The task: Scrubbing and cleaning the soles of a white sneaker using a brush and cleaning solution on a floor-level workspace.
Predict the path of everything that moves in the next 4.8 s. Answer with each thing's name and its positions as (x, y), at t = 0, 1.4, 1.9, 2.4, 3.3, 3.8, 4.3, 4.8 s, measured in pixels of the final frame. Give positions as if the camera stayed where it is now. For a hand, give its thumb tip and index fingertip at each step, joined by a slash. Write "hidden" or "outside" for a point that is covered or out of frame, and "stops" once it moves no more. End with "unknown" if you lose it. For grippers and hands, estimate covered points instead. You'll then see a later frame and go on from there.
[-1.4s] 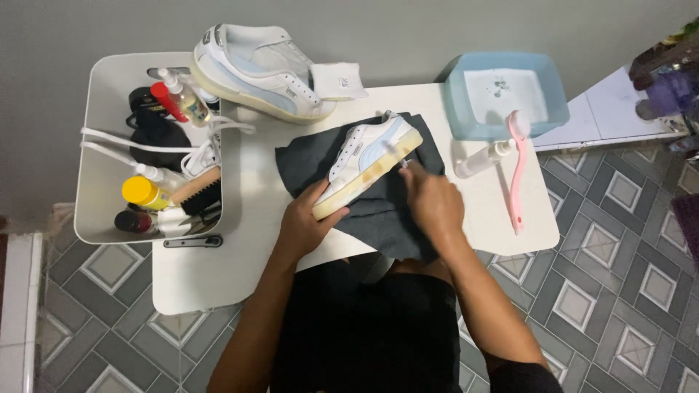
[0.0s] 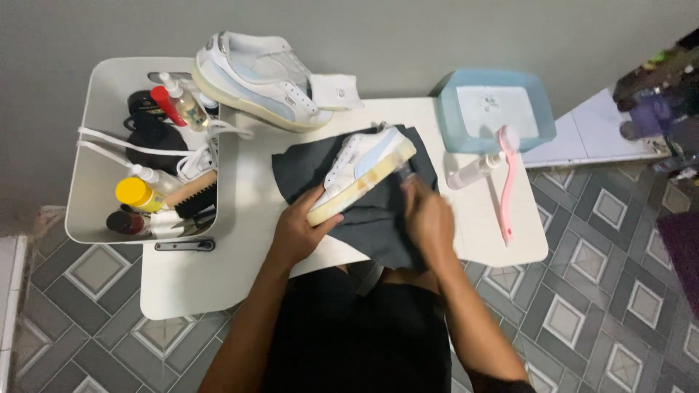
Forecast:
clear white toothbrush: (405, 176) (451, 202) (461, 211) stops
dark gray cloth: (366, 213) (366, 213) (373, 202) (359, 181) (364, 212) (383, 205) (368, 202) (376, 206)
right hand: (402, 189)/(405, 191) (453, 223)/(459, 206) (418, 232)/(416, 226) (362, 183)/(358, 179) (419, 230)/(423, 228) (456, 186)/(452, 187) (410, 151)/(418, 141) (406, 231)/(438, 200)

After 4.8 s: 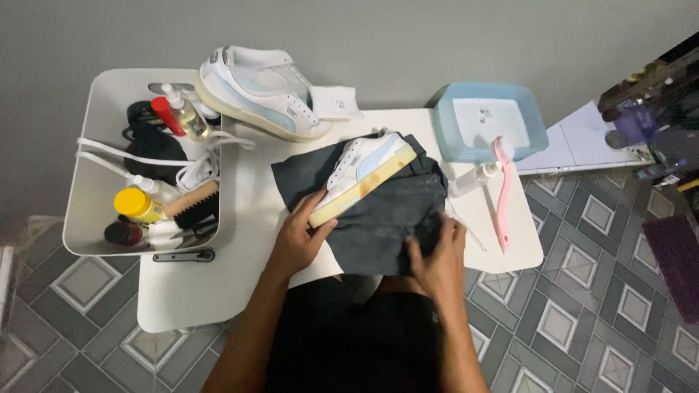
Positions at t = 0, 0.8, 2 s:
right hand: (406, 240)/(437, 210) (413, 233)/(426, 226) (420, 242)/(420, 225)

